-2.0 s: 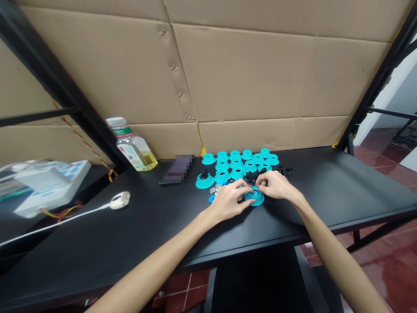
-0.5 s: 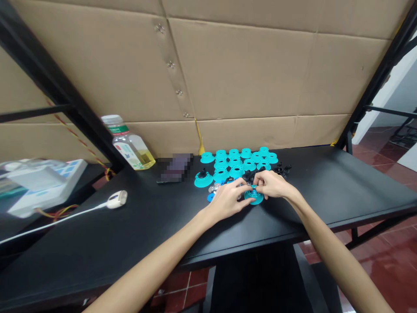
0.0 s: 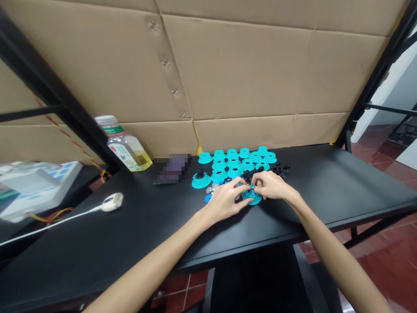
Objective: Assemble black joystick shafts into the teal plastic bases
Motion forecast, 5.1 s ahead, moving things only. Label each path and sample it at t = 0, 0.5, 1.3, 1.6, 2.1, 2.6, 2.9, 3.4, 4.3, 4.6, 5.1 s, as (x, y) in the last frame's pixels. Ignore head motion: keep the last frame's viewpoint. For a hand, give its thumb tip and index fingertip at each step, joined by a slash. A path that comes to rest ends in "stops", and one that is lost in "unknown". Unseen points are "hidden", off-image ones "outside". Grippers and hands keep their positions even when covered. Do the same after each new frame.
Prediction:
left hand: (252, 199)/(251, 190) (251, 197)/(252, 192) (251, 196)/(250, 192) (252, 196)/(249, 191) (252, 197)/(249, 192) (252, 194)/(250, 189) (225, 176)/(225, 177) (211, 186)/(214, 185) (214, 194)/(217, 187) (213, 189)/(217, 188) (218, 180)/(218, 181)
right hand: (257, 189)/(253, 190) (255, 189)/(251, 188) (256, 187)/(250, 188) (257, 187)/(250, 187) (256, 188)/(251, 187) (256, 188)/(251, 187) (257, 185)/(251, 185) (255, 179)/(253, 182) stops

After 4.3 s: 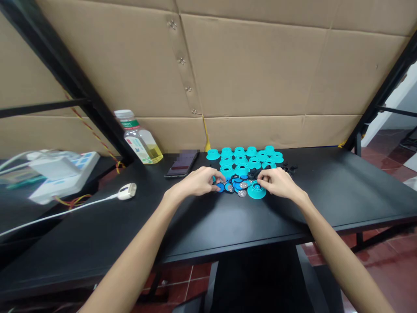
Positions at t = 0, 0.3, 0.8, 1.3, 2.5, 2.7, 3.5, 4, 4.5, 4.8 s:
left hand: (221, 189)/(225, 183) (221, 185)/(224, 184) (227, 176)/(226, 178) (247, 184)/(246, 175) (261, 198)/(255, 184) (262, 198)/(255, 185) (262, 195)/(252, 187) (262, 194)/(250, 189) (262, 194)/(251, 187) (261, 194)/(252, 184)
right hand: (261, 181)/(260, 185) (262, 181)/(260, 186) (261, 179)/(261, 184) (268, 163)/(266, 163) (259, 185)/(256, 184) (261, 184)/(257, 184) (258, 185)/(266, 184) (260, 184)/(268, 183) (251, 180)/(268, 184) (253, 177)/(261, 181)

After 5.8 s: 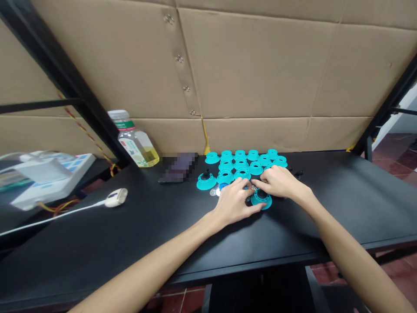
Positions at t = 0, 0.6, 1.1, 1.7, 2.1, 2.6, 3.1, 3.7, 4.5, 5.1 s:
left hand: (265, 205)/(253, 196) (265, 203)/(253, 195) (266, 203)/(256, 191) (266, 201)/(257, 191) (264, 200)/(259, 187) (265, 200)/(256, 189) (265, 200)/(257, 186) (264, 200)/(262, 177) stops
right hand: (255, 180)/(270, 191) (259, 174)/(266, 177) (264, 188)/(268, 188) (260, 187)/(265, 188) (260, 188)/(261, 190) (259, 191)/(263, 191) (259, 189)/(263, 190) (259, 188)/(263, 190) (266, 189)/(262, 190) (260, 188)/(265, 192)

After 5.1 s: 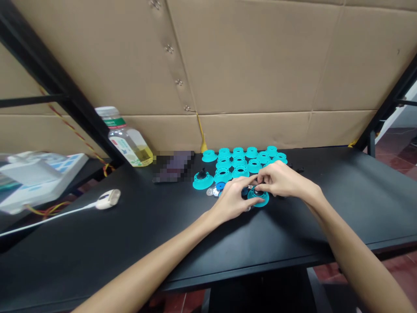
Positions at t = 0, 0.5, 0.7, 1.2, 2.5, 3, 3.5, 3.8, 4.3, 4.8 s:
teal plastic base: (259, 198) (257, 198) (257, 198) (257, 197) (258, 198) (256, 199) (256, 200) (256, 197) (246, 183) (252, 180)
black joystick shaft: (259, 190) (256, 189) (256, 188) (256, 188) (257, 188) (255, 190) (255, 191) (256, 187) (251, 177) (256, 172)
left hand: (264, 200)/(262, 178) (259, 201)/(263, 187) (261, 201)/(261, 187) (263, 202)/(262, 178) (262, 199)/(261, 178) (264, 201)/(260, 170) (258, 202)/(264, 184) (263, 199)/(264, 181) (262, 189)/(252, 159) (253, 183)/(252, 158)
right hand: (259, 187)/(264, 192) (255, 188)/(260, 190) (257, 190)/(258, 190) (256, 189)/(262, 190) (258, 189)/(266, 190) (256, 190)/(264, 191) (256, 190)/(262, 191) (257, 187)/(257, 185) (250, 174)/(259, 179) (255, 167)/(261, 171)

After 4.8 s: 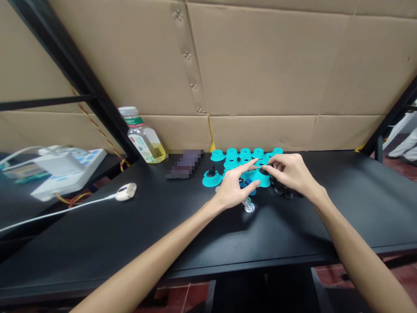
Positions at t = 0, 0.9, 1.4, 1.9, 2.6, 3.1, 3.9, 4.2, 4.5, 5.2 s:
teal plastic base: (260, 179) (257, 182) (259, 182) (254, 182) (254, 185) (250, 182) (248, 179) (222, 160) (205, 163) (213, 170)
black joystick shaft: (264, 171) (260, 176) (261, 174) (257, 175) (257, 178) (255, 176) (255, 174) (228, 150) (204, 155) (213, 161)
teal plastic base: (218, 155) (218, 155) (218, 155) (218, 155) (218, 155) (218, 155) (218, 155) (218, 155) (218, 155) (230, 150)
left hand: (261, 182)/(260, 159) (264, 189)/(261, 161) (261, 183)/(261, 159) (262, 187)/(259, 159) (260, 189)/(258, 162) (258, 186)/(253, 158) (258, 183)/(254, 157) (230, 158)/(227, 135) (212, 161)/(204, 145) (218, 166)/(209, 147)
right hand: (263, 167)/(269, 171) (258, 172)/(266, 176) (260, 170)/(267, 174) (256, 173)/(263, 175) (256, 174)/(265, 183) (257, 175)/(265, 183) (256, 173)/(262, 178) (252, 154)/(254, 153) (220, 150)/(217, 146) (234, 151)/(236, 151)

